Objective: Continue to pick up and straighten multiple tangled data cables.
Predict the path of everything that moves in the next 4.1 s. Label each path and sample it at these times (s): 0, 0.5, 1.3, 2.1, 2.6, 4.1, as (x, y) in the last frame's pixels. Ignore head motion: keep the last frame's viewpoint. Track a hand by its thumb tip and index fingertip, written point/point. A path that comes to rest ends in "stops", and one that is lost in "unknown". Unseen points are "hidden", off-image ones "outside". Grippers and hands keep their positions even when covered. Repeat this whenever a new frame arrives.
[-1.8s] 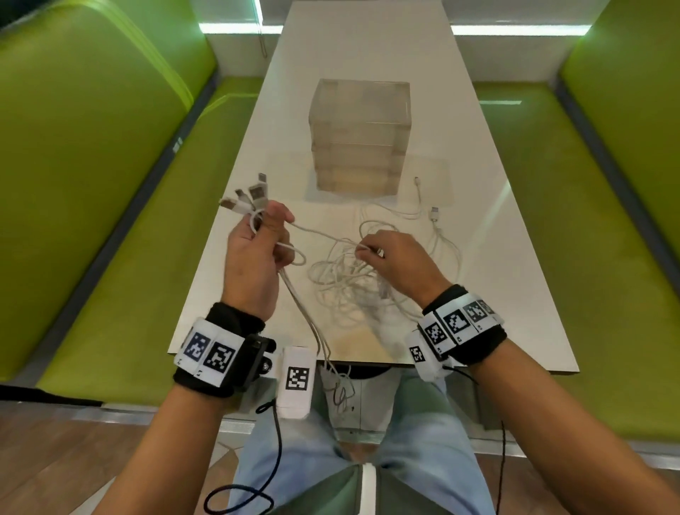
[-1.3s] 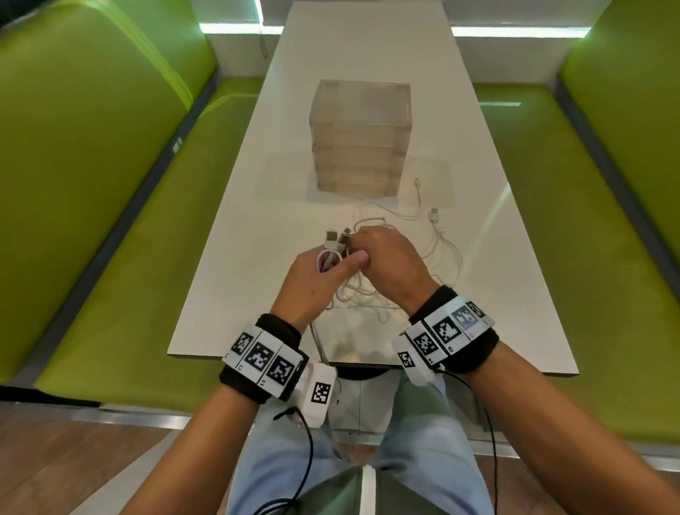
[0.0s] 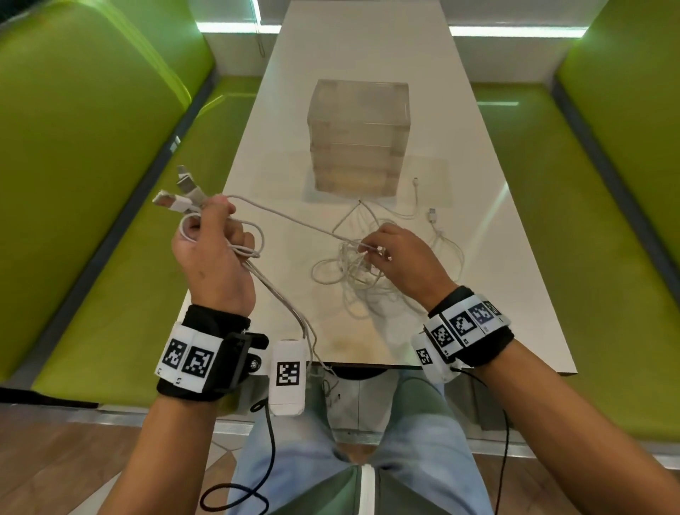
bundle of white USB cables: (198, 208) (312, 236) (195, 200) (300, 217) (231, 207) (314, 269)
tangle of white data cables: (363, 265) (362, 265) (394, 271) (382, 271) stops
left hand: (225, 202)/(228, 217) (329, 230)/(321, 250) (218, 188)/(222, 212) (318, 221)/(317, 252) (253, 205)/(253, 234) (342, 293)/(330, 263)
right hand: (366, 253)/(358, 251) (345, 246)/(341, 244) (380, 254)/(378, 256) (358, 255)/(358, 252) (364, 261)/(361, 246) (358, 253)/(348, 254)

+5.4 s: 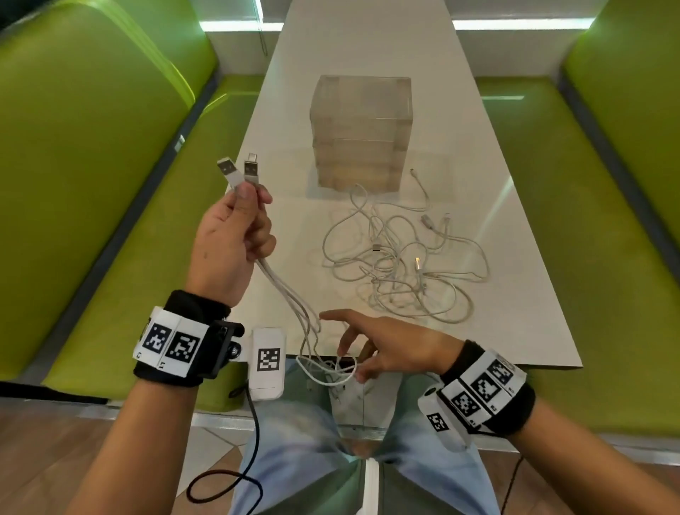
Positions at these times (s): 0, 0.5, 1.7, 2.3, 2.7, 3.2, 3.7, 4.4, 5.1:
bundle of white USB cables: (243, 183) (233, 171) (301, 210) (342, 207) (325, 208) (237, 186) (241, 186) (270, 200) (210, 188)
tangle of white data cables: (397, 260) (397, 260) (388, 260) (389, 277) (376, 286) (371, 264) stops
left hand: (249, 186)/(269, 204) (232, 173)/(258, 192) (307, 216)/(319, 227) (350, 221)/(361, 220) (334, 212)/(345, 216) (246, 189)/(262, 201) (249, 186)/(268, 195) (290, 201)/(297, 217) (235, 177)/(251, 189)
right hand: (356, 380)/(320, 321) (368, 376)/(351, 360) (444, 239)/(440, 233) (374, 220)/(373, 218) (342, 237)/(350, 230) (395, 234)/(386, 221) (333, 246)/(321, 233) (375, 218)/(372, 235) (388, 237)/(383, 250)

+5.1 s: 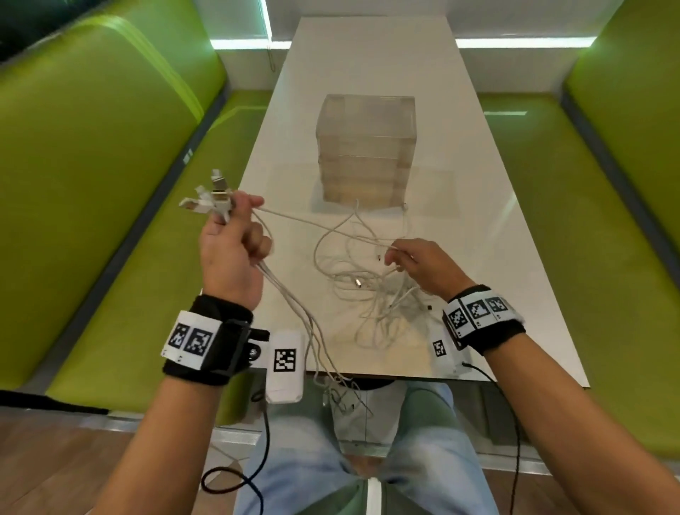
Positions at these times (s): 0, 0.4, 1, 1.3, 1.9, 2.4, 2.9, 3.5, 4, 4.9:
bundle of white USB cables: (218, 206) (330, 238) (348, 245) (284, 217) (346, 244) (212, 197) (334, 242) (250, 207) (332, 271) (257, 235)
tangle of white data cables: (370, 280) (372, 281) (371, 286) (365, 271) (367, 280) (373, 265) (368, 279) (384, 278) (389, 290) (389, 290)
left hand: (243, 195)/(258, 207) (347, 239)/(348, 249) (349, 254)/(351, 258) (292, 215)/(299, 216) (361, 251)/(362, 245) (243, 193)/(243, 202) (352, 249)/(349, 242) (272, 201)/(270, 200) (343, 275)/(349, 277) (283, 237)/(284, 234)
right hand: (392, 253)/(387, 266) (372, 246)/(364, 253) (360, 251)/(368, 256) (380, 255)/(385, 267) (358, 256)/(364, 266) (387, 263)/(384, 270) (362, 250)/(358, 258) (401, 273)/(399, 280) (344, 259)/(333, 236) (339, 329)/(338, 325)

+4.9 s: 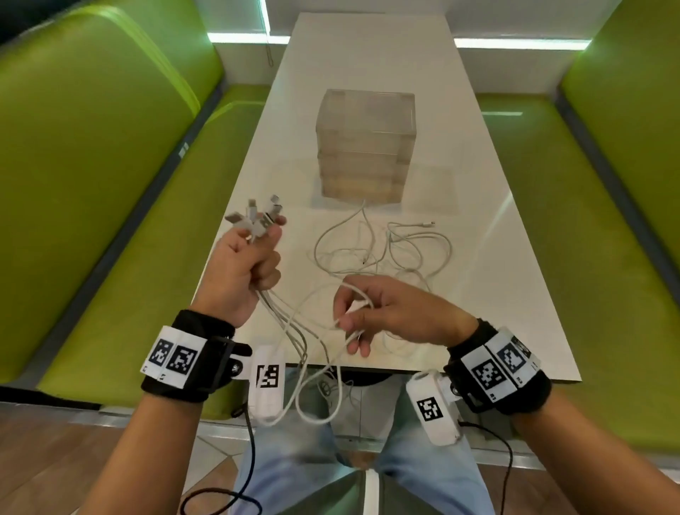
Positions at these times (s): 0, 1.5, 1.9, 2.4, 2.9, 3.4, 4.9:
bundle of white USB cables: (257, 226) (286, 229) (295, 237) (327, 237) (197, 193) (333, 240) (241, 210)
tangle of white data cables: (382, 255) (385, 265) (382, 262) (380, 264) (361, 275) (366, 287) (357, 271)
left hand: (283, 229)/(284, 225) (296, 234)/(307, 250) (306, 243)/(325, 249) (335, 246)/(351, 240) (216, 193)/(233, 199) (364, 247)/(360, 247) (269, 204)/(269, 226)
right hand: (338, 321)/(338, 317) (390, 323)/(401, 315) (374, 291)/(375, 284) (344, 276)/(343, 279) (377, 276)/(378, 290) (349, 243)/(354, 269) (358, 254)/(360, 248)

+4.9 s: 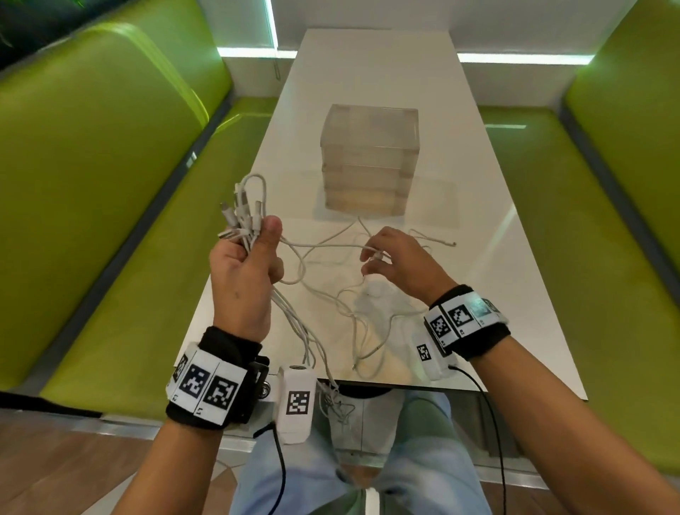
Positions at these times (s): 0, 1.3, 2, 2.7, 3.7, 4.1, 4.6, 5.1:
bundle of white USB cables: (245, 225) (205, 221) (326, 248) (310, 244) (360, 304) (353, 293) (283, 256) (266, 234)
tangle of white data cables: (359, 285) (360, 285) (366, 303) (370, 296) (358, 283) (369, 288) (376, 285) (372, 293)
left hand: (273, 219)/(273, 241) (226, 211)/(235, 233) (350, 248)/(349, 268) (326, 249)/(337, 265) (375, 317)/(385, 317) (372, 305)/(360, 298) (296, 253)/(311, 258) (271, 231)/(291, 255)
right hand: (361, 267)/(363, 262) (375, 262)/(373, 269) (355, 262)/(372, 279) (403, 291)/(391, 297) (383, 303)/(372, 289) (370, 327)/(361, 328) (379, 322)/(376, 319) (344, 365)/(337, 376)

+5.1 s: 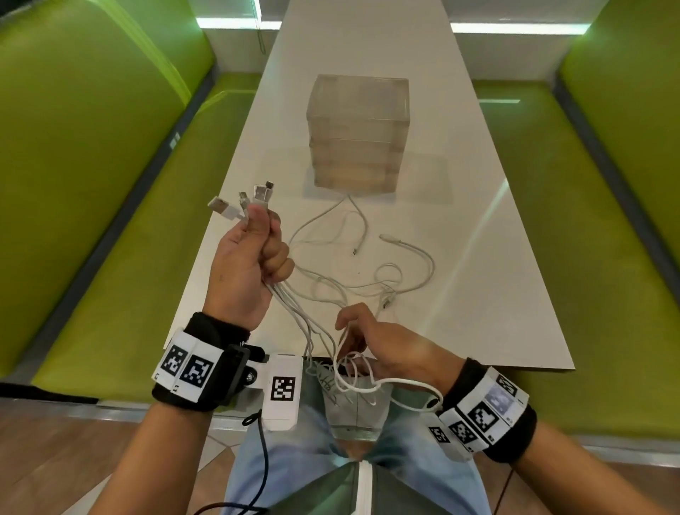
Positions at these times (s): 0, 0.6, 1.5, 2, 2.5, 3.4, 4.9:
bundle of white USB cables: (249, 208) (227, 203) (235, 201) (262, 213) (304, 230) (324, 232) (196, 205)
tangle of white data cables: (363, 271) (363, 271) (363, 271) (364, 286) (364, 256) (378, 243) (356, 260)
left hand: (254, 205)/(276, 231) (235, 197)/(255, 225) (242, 192)/(260, 223) (284, 213)/(271, 233) (328, 236)/(319, 252) (342, 230)/(345, 240) (191, 193)/(226, 212)
right hand: (335, 342)/(328, 353) (370, 367)/(318, 320) (378, 331)/(370, 335) (407, 303)/(404, 298) (409, 236)/(410, 237) (424, 192)/(422, 194) (379, 229)/(376, 242)

